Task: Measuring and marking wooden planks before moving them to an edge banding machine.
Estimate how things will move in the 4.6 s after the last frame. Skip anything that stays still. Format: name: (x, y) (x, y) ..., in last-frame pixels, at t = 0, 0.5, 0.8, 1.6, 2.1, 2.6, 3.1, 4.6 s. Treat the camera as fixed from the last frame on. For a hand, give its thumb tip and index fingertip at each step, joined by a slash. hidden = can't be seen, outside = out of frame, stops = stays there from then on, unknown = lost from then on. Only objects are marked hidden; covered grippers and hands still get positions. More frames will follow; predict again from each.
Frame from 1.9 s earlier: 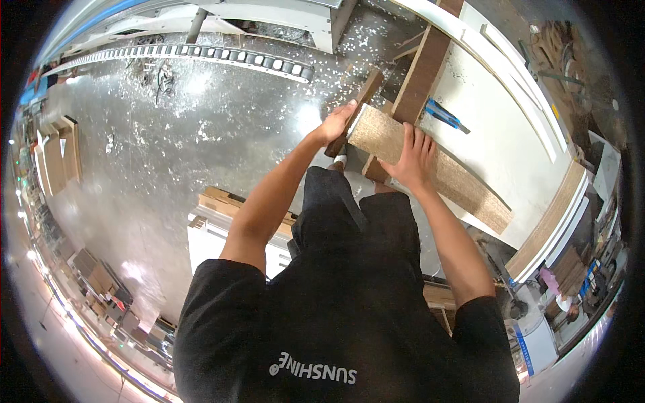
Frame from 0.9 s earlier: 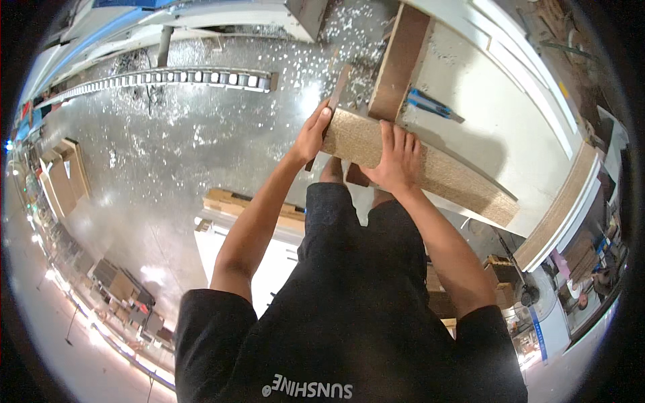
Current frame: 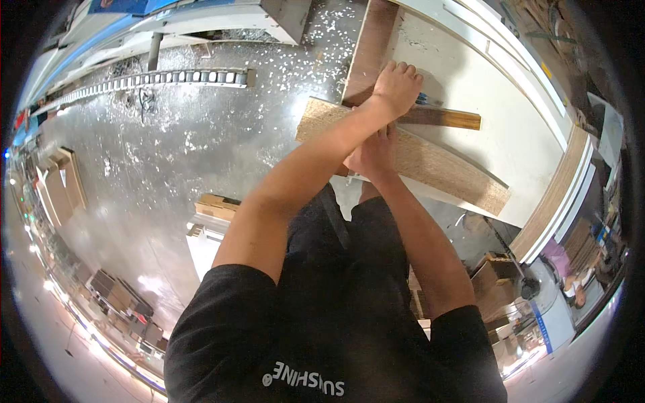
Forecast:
blue utility knife: (421, 99) (401, 49) (291, 135) (307, 148) (306, 151) (306, 154) (319, 117) (304, 142)
bundle of white-edged planks: (408, 154) (411, 151) (397, 145) (390, 145) (389, 145) (390, 145) (390, 145) (397, 147)
left hand: (418, 95)/(420, 80) (379, 65)/(372, 54) (281, 141)/(288, 129) (296, 150)/(306, 143) (295, 153)/(305, 146) (295, 155)/(305, 148) (305, 120)/(315, 114) (293, 141)/(303, 133)
right hand: (342, 146)/(355, 109) (350, 150)/(368, 108) (349, 150)/(367, 105) (353, 152)/(368, 108) (354, 153)/(367, 108) (355, 156)/(366, 109) (353, 153)/(368, 107) (356, 150)/(372, 105)

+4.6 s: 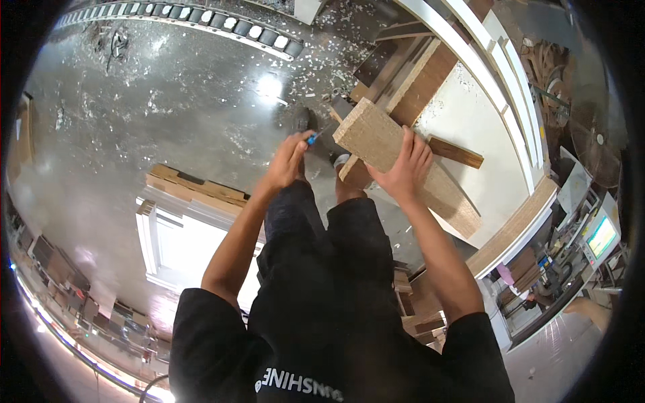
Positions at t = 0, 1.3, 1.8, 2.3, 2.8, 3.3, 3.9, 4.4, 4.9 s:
blue utility knife: (311, 139) (327, 125) (339, 108) (261, 104) (440, 123) (443, 135) stops
bundle of white-edged planks: (413, 168) (410, 165) (412, 169) (429, 181) (441, 190) (447, 194) (473, 202) (560, 254) (524, 271)
left hand: (306, 137)/(314, 129) (320, 128)/(325, 119) (325, 110)/(330, 103) (254, 104)/(260, 109) (419, 113)/(431, 92) (408, 188)/(449, 164) (442, 202)/(473, 172) (552, 256)/(558, 237) (533, 255)/(531, 246)
right hand: (371, 162)/(407, 125) (371, 161)/(404, 123) (364, 160)/(397, 123) (359, 154)/(401, 119) (405, 215)/(427, 212) (401, 236)/(404, 235) (415, 235)/(419, 232) (461, 260)/(466, 241) (461, 296)/(464, 284)

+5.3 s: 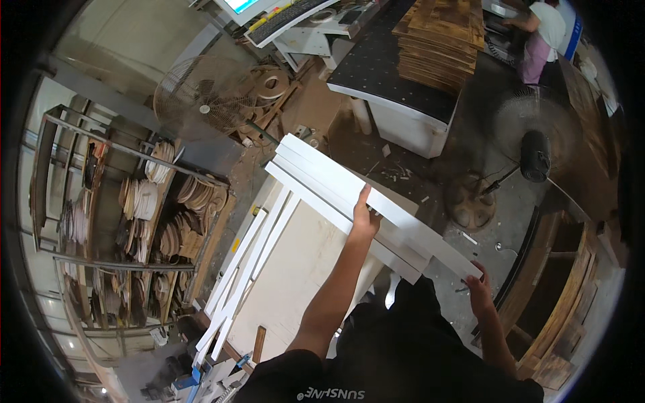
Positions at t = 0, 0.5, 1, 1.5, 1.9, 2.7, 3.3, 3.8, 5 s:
bundle of white-edged planks: (381, 205) (374, 199) (376, 196) (378, 196) (374, 194) (360, 185) stops
left hand: (366, 185)/(371, 184) (356, 184)/(351, 189) (357, 232)/(347, 228) (366, 219)/(350, 205) (364, 214)/(349, 206) (358, 233)/(347, 226) (380, 197)/(376, 206) (378, 211)/(379, 221) (382, 211)/(367, 219)
right hand: (469, 280)/(471, 263) (461, 263)/(460, 252) (451, 251)/(449, 244) (445, 246)/(442, 242) (439, 241)/(435, 238) (432, 246)/(442, 220) (441, 245)/(446, 223) (437, 263)/(443, 240) (426, 259)/(433, 228)

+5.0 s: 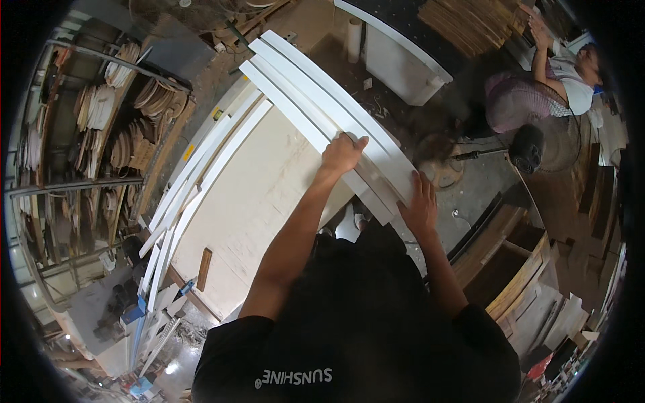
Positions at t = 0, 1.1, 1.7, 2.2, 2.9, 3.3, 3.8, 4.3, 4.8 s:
pair of white planks: hidden hidden hidden hidden hidden hidden (214, 174) (199, 202) (225, 185)
left hand: (366, 138)/(345, 143) (326, 129)/(282, 121) (317, 124)/(291, 119) (329, 141)/(312, 134) (339, 142)/(324, 130) (341, 152)/(320, 137) (245, 200)/(227, 189) (186, 234)/(174, 224) (206, 209)/(195, 201)
right hand: (401, 202)/(417, 172) (395, 191)/(405, 167) (394, 191)/(404, 168) (377, 205)/(385, 185) (387, 203)/(407, 174) (394, 205)/(415, 169) (415, 194)/(439, 169) (366, 250)/(372, 233) (333, 273)/(337, 261)

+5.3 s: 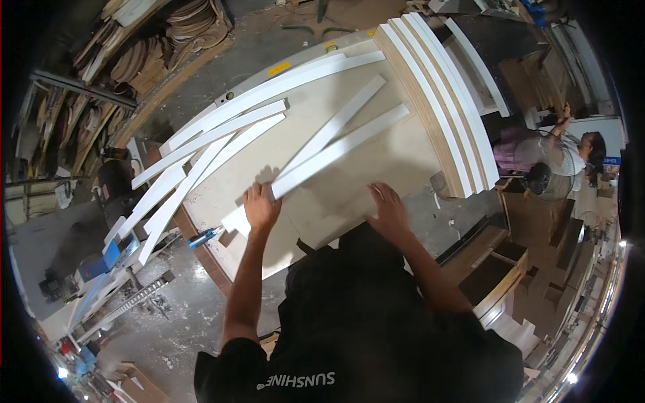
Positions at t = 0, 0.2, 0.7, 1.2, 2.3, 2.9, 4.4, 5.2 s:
pair of white planks: (321, 161) (319, 197) (297, 227) (297, 237) stops
bunch of white planks: (207, 138) (207, 138) (207, 138) (207, 138) (202, 151) (205, 164) (292, 224) (272, 246)
left hand: (279, 198)/(269, 185) (273, 238)/(265, 223) (255, 269)/(243, 257) (151, 220)/(138, 204) (195, 164)/(189, 153) (205, 180)/(195, 167) (277, 249)/(265, 228) (245, 261)/(221, 251)
right hand: (368, 214)/(369, 188) (352, 188)/(338, 163) (330, 210)/(318, 204) (328, 235)/(327, 215) (361, 290)/(370, 283) (361, 284)/(371, 277) (328, 211)/(313, 201) (349, 193)/(345, 168)

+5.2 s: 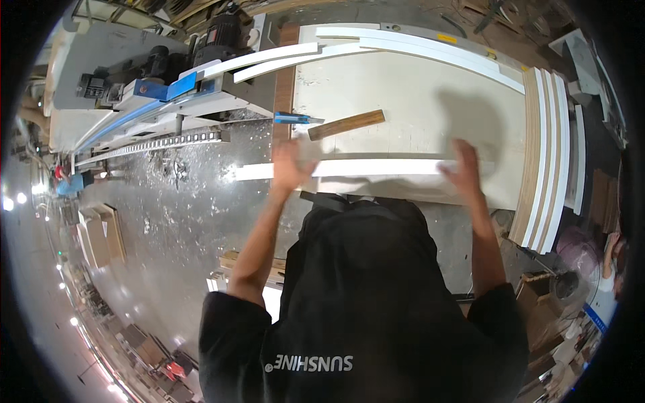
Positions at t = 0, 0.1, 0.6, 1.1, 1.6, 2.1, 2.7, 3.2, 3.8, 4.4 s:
pair of white planks: (358, 186) (358, 186) (370, 179) (368, 176) (372, 178) (378, 173) (378, 173) (378, 173) (378, 173) (373, 164)
bunch of white planks: (348, 168) (365, 164) (370, 165) (368, 162) (373, 165) (378, 163) (378, 163) (378, 163) (378, 163) (373, 158)
white plank: (300, 59) (300, 59) (300, 59) (300, 59) (300, 59) (273, 57) (367, 91) (422, 173) (430, 175) (393, 169)
left hand: (314, 166)/(297, 143) (243, 156)/(229, 157) (258, 167)/(260, 171) (257, 169)/(262, 170) (260, 146)/(250, 142) (257, 76)/(254, 54) (309, 106)/(305, 85) (375, 167)/(372, 147) (361, 156)/(349, 146) (339, 156)/(335, 152)
right hand: (444, 166)/(454, 142) (477, 155)/(497, 147) (475, 158)/(481, 156) (467, 158)/(477, 160) (473, 170)/(478, 168) (445, 258)/(454, 258) (412, 248)/(419, 249) (366, 180)/(362, 178) (357, 176)/(347, 177) (345, 162)/(349, 158)

